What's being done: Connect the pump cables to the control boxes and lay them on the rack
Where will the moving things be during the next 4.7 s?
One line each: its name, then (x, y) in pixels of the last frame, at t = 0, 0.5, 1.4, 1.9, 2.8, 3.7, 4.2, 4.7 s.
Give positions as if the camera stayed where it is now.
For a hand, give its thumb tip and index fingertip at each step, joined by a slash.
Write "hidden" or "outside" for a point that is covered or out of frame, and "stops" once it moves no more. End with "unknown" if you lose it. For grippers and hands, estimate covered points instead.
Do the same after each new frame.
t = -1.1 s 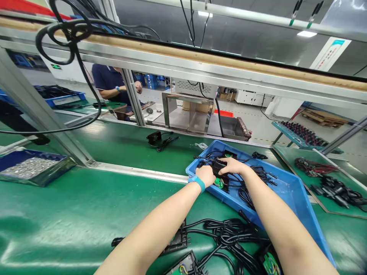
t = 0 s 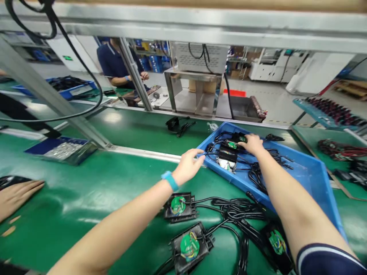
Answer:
blue plastic tray: (270, 174) (270, 174) (270, 174) (270, 174) (267, 178) (273, 175) (286, 180) (286, 180)
black control box with green board: (173, 125) (173, 125) (182, 122) (116, 143) (23, 161) (231, 157) (253, 134) hidden
left hand: (202, 158)/(203, 154) (133, 208)/(137, 201) (185, 129)/(185, 129) (138, 152)/(137, 153) (118, 167)/(128, 165) (214, 154)/(215, 147) (241, 139)/(245, 134) unknown
right hand: (239, 142)/(244, 136) (177, 227)/(169, 190) unknown

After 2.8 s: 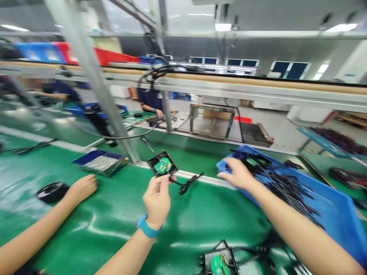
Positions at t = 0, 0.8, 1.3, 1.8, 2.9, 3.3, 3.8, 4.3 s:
blue plastic tray: (287, 195) (289, 196) (304, 200) (304, 200) (304, 200) (304, 200) (304, 200) (299, 206)
black control box with green board: (220, 264) (220, 264) (220, 264) (220, 264) (218, 265) (204, 254) (195, 240) hidden
black control box with green board: outside outside outside outside outside (279, 158) (286, 163) (286, 163)
black control box with green board: (163, 166) (263, 171) (273, 157) hidden (267, 169) hidden hidden hidden
left hand: (166, 178)/(169, 178) (240, 171)/(241, 166) (259, 160)/(262, 157) unknown
right hand: (219, 176)/(222, 163) (294, 228)/(302, 229) (279, 197)/(273, 195) (286, 202)/(285, 190) outside (279, 163)/(290, 158) (282, 175)/(291, 169) (362, 228)/outside

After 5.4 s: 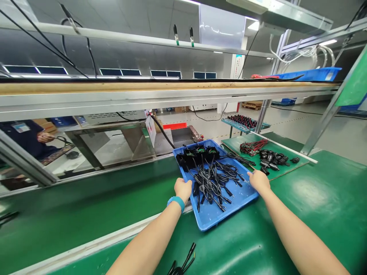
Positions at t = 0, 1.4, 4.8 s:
blue plastic tray: (214, 180) (214, 169) (209, 169)
right hand: (249, 173)/(252, 177) (213, 168)/(222, 164) (213, 195)/(222, 190)

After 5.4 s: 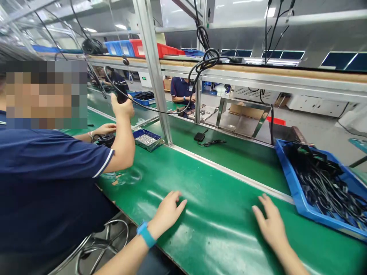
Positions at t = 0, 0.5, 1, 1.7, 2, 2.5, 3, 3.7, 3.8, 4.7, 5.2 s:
black control box with green board: (200, 137) (200, 137) (207, 149) (227, 192) (224, 187) (227, 198) (232, 196) (249, 193) (250, 193) (242, 196) (242, 197)
left hand: (184, 201)/(183, 197) (211, 153)/(210, 145) (217, 154)/(213, 156) (229, 196)/(229, 192) (202, 169)/(203, 171) (210, 179)/(209, 178) (218, 187)/(214, 189) (219, 188)/(217, 184) (220, 188)/(218, 185) (222, 190)/(220, 192) (221, 188)/(219, 192)
right hand: (257, 210)/(260, 199) (230, 194)/(233, 187) (230, 194)/(233, 187) (253, 190)/(257, 187) (219, 193)/(223, 183) (236, 189)/(236, 191) (234, 187)/(237, 181) (221, 189)/(224, 191) (222, 189)/(223, 191) (218, 197)/(218, 198) (216, 199)/(218, 199)

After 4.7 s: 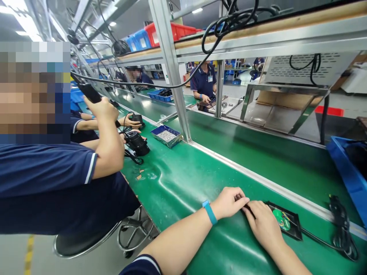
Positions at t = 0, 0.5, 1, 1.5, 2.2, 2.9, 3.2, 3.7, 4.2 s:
black control box with green board: (283, 222) (283, 222) (282, 221) (283, 221) (284, 221) (276, 215) (267, 214) (252, 212) (238, 210)
left hand: (249, 200)/(246, 203) (248, 198)/(245, 202) (248, 198)/(245, 202) (247, 196)/(244, 202) (198, 231)/(205, 211) (192, 232)/(203, 207) (223, 260)/(207, 231) outside outside
right hand: (244, 209)/(243, 208) (241, 210)/(243, 209) (241, 211)/(242, 208) (241, 210)/(242, 208) (230, 216)/(230, 209) (228, 217)/(223, 214) (231, 217)/(231, 220) unknown

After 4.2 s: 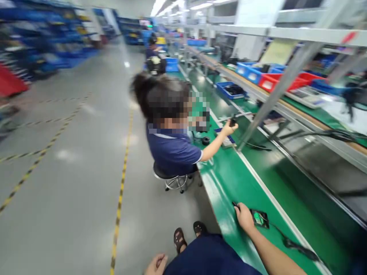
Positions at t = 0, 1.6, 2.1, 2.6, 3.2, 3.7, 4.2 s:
black control box with green board: (259, 219) (274, 231) (274, 231) (274, 231) (271, 230) (277, 223) hidden
black control box with green board: hidden (312, 183) outside outside outside stops
black pump unit with cable: hidden hidden hidden (237, 190) (232, 191) (240, 190) (251, 190)
right hand: (238, 208)/(237, 210) (298, 182)/(297, 188) outside unknown

